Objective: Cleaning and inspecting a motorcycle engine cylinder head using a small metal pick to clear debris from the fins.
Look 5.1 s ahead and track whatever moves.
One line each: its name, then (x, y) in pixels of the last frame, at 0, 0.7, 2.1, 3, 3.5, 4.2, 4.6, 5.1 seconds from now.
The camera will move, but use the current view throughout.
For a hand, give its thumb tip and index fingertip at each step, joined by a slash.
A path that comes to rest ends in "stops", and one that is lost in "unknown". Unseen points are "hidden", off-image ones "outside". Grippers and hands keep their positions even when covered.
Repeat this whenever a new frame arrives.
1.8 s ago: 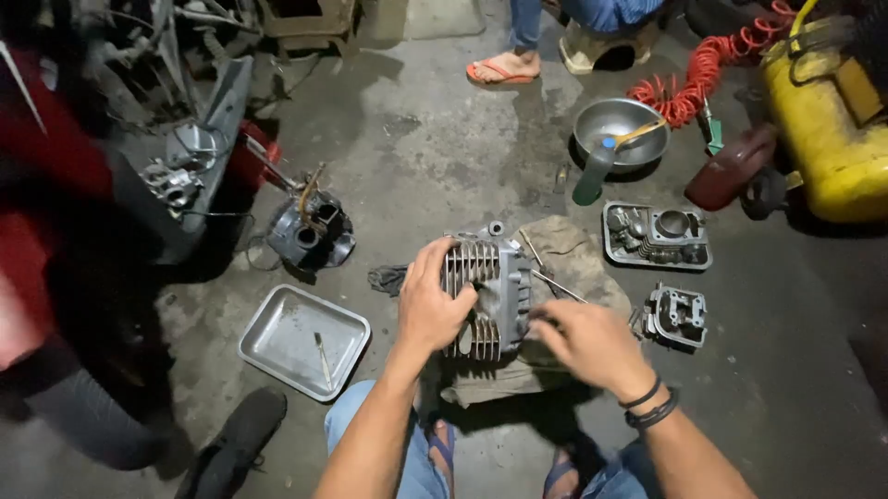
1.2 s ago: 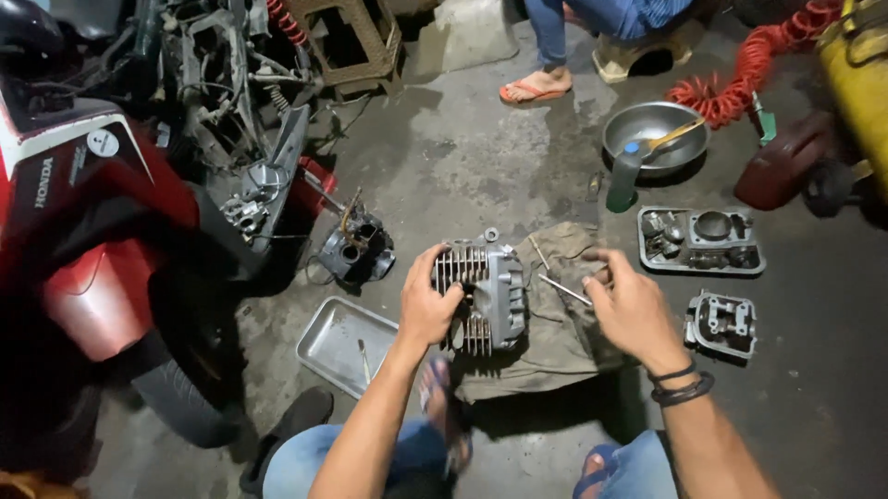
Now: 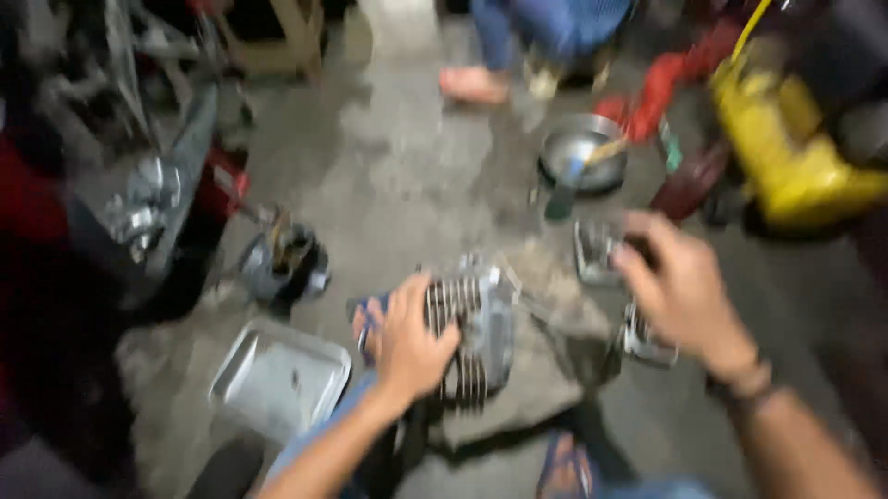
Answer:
finned aluminium cylinder head: (466, 333) (470, 331) (447, 361) (467, 375) (468, 377) (454, 377) stops
small metal pick: hidden (661, 313) (509, 306) (505, 293) (529, 339) (486, 354) (502, 365) (495, 361)
left hand: (452, 328)/(431, 278) (453, 325)/(432, 276) (443, 405)/(420, 371) (505, 426)/(481, 414) (495, 435)/(458, 412) (485, 420)/(454, 360) (490, 429)/(460, 371) (490, 430)/(463, 373)
right hand: (620, 256)/(619, 229) (658, 327)/(650, 299) (511, 314)/(511, 306) (510, 301)/(507, 294) (532, 351)/(527, 330) (488, 361)/(498, 351) (506, 374)/(523, 372) (500, 371)/(510, 363)

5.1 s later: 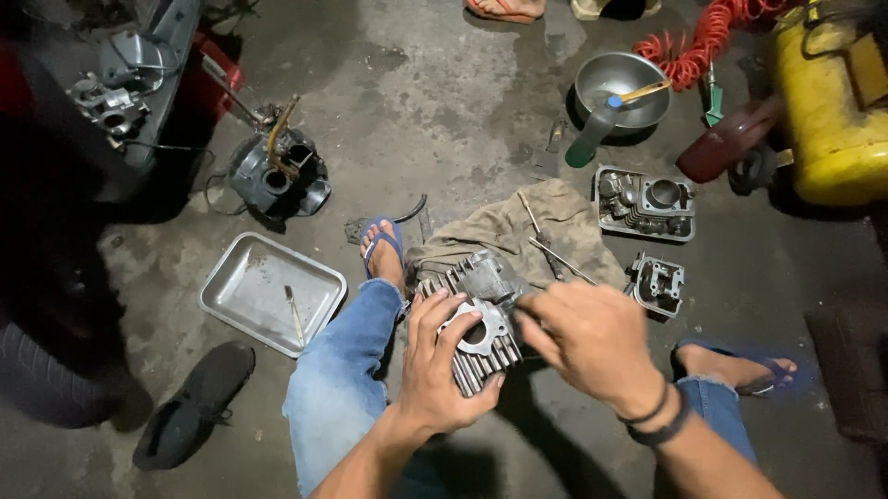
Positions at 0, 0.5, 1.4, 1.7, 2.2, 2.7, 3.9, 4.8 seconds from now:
finned aluminium cylinder head: (470, 322) (478, 322) (477, 323) (480, 325) (489, 324) stops
right hand: (518, 315)/(530, 309) (527, 345)/(532, 333) (516, 329)/(525, 322) (514, 322)/(520, 313) (525, 360)/(529, 351) (534, 339)/(537, 331) (546, 306)/(538, 297) (525, 329)/(520, 320)

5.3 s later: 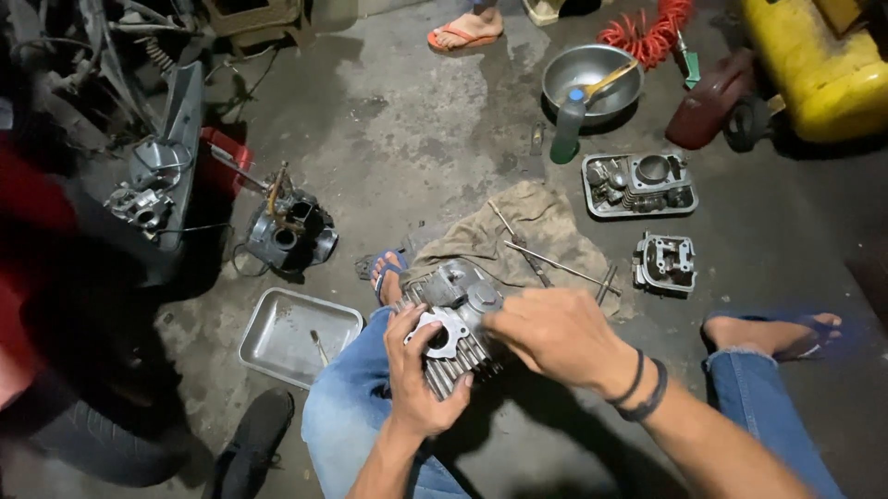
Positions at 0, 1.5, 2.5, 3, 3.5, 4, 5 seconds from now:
finned aluminium cylinder head: (452, 327) (452, 325) (446, 324) (431, 327) (443, 325) (429, 328) (446, 290)
small metal pick: hidden (488, 348) (536, 332) (507, 361) (529, 381) (490, 402) (535, 374)
left hand: (470, 373)/(438, 325) (454, 365)/(425, 317) (462, 382)/(413, 310) (414, 393)/(417, 275) (447, 307)/(451, 277) (402, 306)/(402, 288) (443, 266)/(428, 253)
right hand: (489, 327)/(497, 326) (501, 354)/(496, 348) (538, 340)/(537, 333) (516, 361)/(511, 350) (540, 380)/(536, 377) (501, 399)/(497, 401) (546, 380)/(539, 376)

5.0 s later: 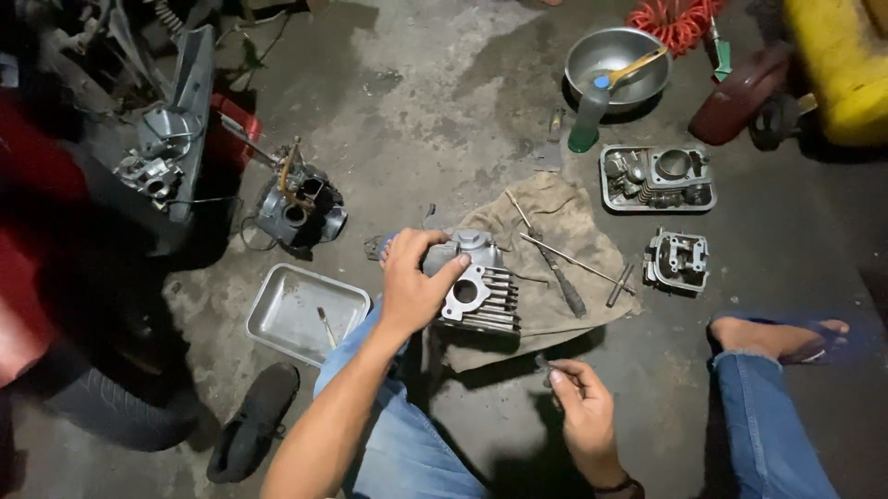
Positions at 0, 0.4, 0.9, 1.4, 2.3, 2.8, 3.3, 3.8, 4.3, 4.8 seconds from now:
small metal pick: (547, 367) (562, 358) (545, 310) (541, 317) (532, 330) (556, 327) (526, 323) (529, 325) (529, 328) (537, 313)
left hand: (464, 258)/(449, 243) (449, 251)/(444, 229) (460, 253)/(453, 239) (497, 276)/(484, 256) (502, 279)/(489, 262) (498, 276)/(483, 259) stops
right hand: (557, 374)/(550, 369) (573, 369)/(568, 359) (547, 318)/(552, 313) (539, 320)/(546, 322) (537, 327)/(549, 336) (591, 318)/(591, 323) (534, 320)/(535, 319) (535, 327)/(540, 324) (542, 329)/(545, 324) (539, 314)/(545, 309)

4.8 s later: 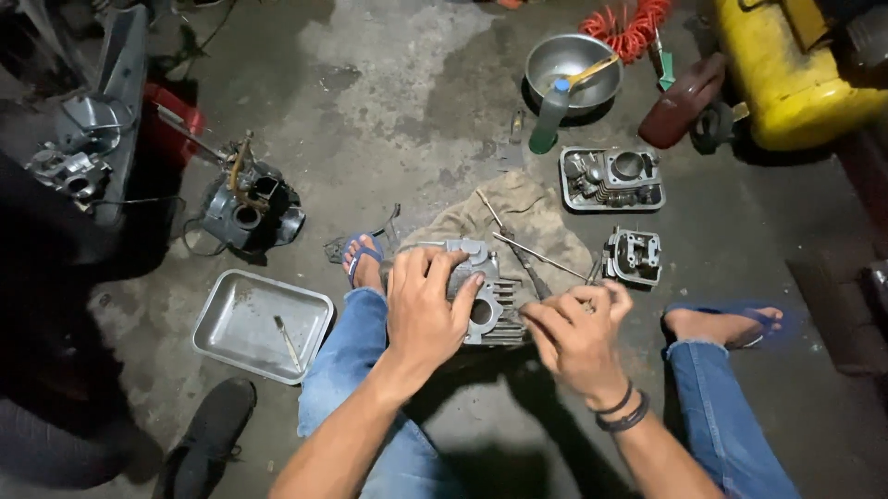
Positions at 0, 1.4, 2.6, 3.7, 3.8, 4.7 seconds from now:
small metal pick: (518, 316) (514, 320) (519, 327) (522, 326) (533, 328) (518, 326)
right hand: (520, 316)/(525, 311) (523, 326)/(527, 320) (521, 332)/(526, 324) (516, 330)/(526, 331) (530, 333)/(541, 333) (515, 330)/(522, 328)

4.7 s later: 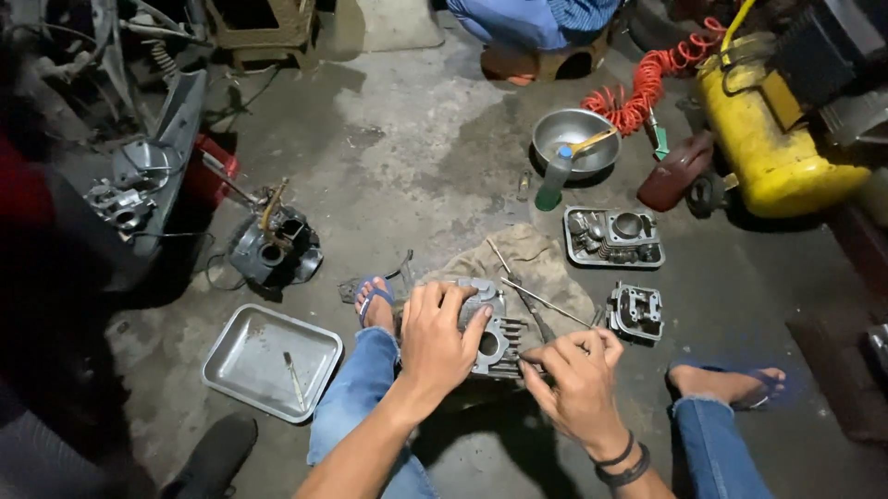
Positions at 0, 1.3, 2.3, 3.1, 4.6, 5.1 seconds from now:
small metal pick: (524, 359) (538, 361) (538, 362) (543, 347) (528, 354) (508, 339)
left hand: (487, 310)/(471, 295) (492, 314)/(475, 297) (490, 312)/(475, 298) (490, 314)/(476, 299) (480, 306)/(467, 290) (459, 292)/(447, 274)
right hand: (522, 363)/(528, 362) (549, 365)/(550, 361) (543, 365)/(547, 363) (526, 354)/(525, 344) (538, 360)/(534, 351) (518, 337)/(530, 343)

